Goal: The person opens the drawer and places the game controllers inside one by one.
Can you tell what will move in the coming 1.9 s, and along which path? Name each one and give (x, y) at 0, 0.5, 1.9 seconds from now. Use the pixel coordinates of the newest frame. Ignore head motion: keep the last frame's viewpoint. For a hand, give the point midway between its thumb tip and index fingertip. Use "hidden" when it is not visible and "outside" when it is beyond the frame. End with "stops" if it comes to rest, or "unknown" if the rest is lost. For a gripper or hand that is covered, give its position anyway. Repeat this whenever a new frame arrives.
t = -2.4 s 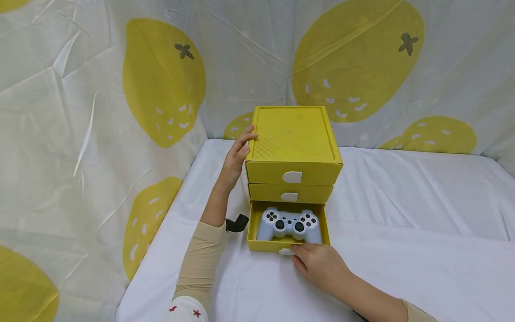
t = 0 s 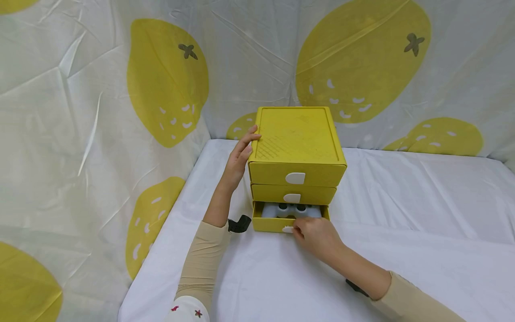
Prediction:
yellow drawer with white handle: (291, 222) (291, 216) (290, 209)
right hand: (301, 231) (301, 224) (303, 216)

